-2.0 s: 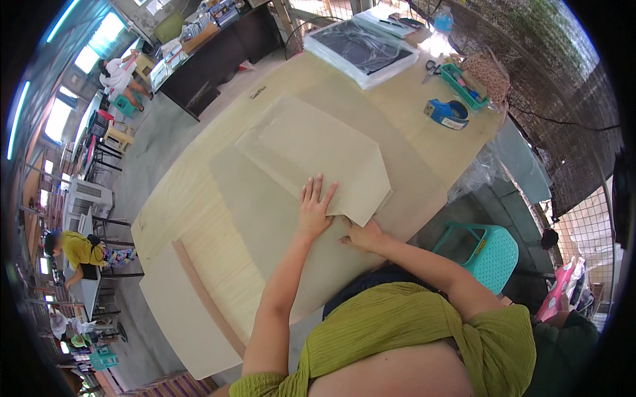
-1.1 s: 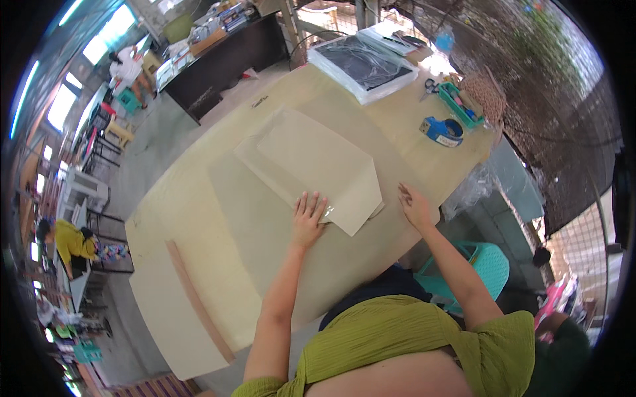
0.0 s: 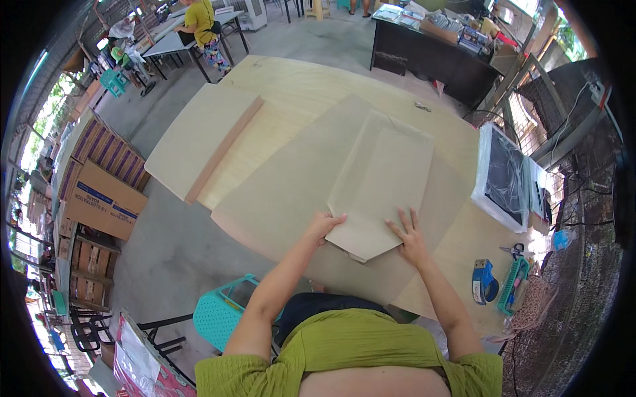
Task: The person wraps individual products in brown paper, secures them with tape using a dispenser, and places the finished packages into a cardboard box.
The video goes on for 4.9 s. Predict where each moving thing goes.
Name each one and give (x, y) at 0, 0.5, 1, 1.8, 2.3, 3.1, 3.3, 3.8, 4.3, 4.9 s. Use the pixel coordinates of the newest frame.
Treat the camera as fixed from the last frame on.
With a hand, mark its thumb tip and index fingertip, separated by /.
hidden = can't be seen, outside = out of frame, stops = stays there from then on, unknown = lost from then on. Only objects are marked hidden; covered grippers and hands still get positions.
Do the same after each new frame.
left hand: (345, 215)/(345, 218) (336, 233)/(337, 232) (344, 232)/(341, 234) (361, 232)/(378, 198) (357, 235)/(379, 198) (361, 229)/(378, 196) (355, 226)/(374, 194) (344, 219)/(367, 190) (343, 237)/(364, 214) (340, 246)/(356, 231)
right hand: (403, 242)/(387, 222) (405, 242)/(388, 223) (404, 243)/(396, 221) (381, 257)/(384, 260) (382, 228)/(391, 194) (370, 232)/(379, 196) (370, 230)/(378, 194) (372, 233)/(378, 197) (371, 232)/(379, 196) (373, 267)/(371, 241)

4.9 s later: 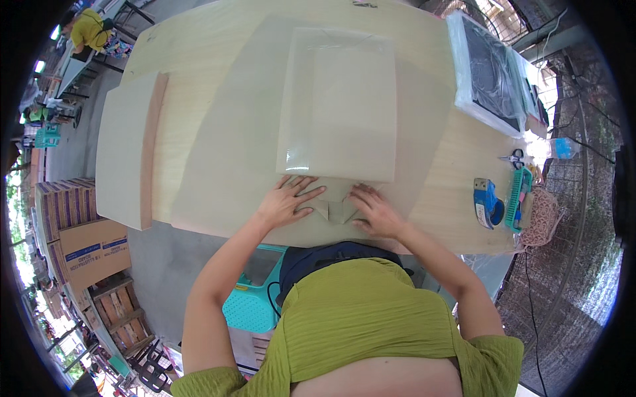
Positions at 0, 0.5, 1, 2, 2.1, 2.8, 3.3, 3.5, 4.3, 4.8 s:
brown paper-wrapped package: (340, 102) (340, 102) (343, 104) (348, 109) (348, 108) (342, 102) (336, 97) (334, 97) (315, 127) (321, 131)
left hand: (312, 210)/(324, 186) (318, 194)/(320, 180) (304, 181)/(299, 168) (333, 180)/(334, 175) (333, 180)/(334, 175) (324, 182)/(323, 160) (320, 178)/(319, 162) (313, 172)/(307, 166) (293, 178)/(254, 181) (322, 214)/(306, 193)
right hand: (358, 221)/(346, 194) (367, 205)/(358, 186) (358, 179)/(356, 178) (383, 181)/(372, 166) (385, 181)/(371, 165) (352, 179)/(360, 174) (352, 172)/(362, 169) (344, 172)/(352, 170) (319, 177)/(337, 157) (316, 170)/(334, 147)

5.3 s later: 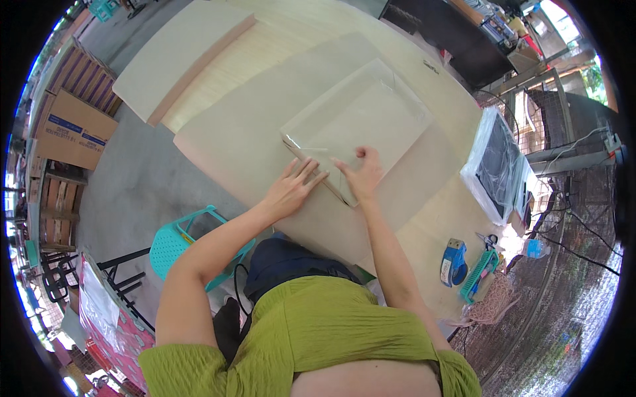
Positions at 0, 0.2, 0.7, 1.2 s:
blue tape dispenser: (453, 263) (453, 263) (444, 231) (309, 137)
right hand: (338, 161)/(359, 151) (435, 224)/(454, 224) (434, 248)/(459, 226) (314, 140)/(306, 113)

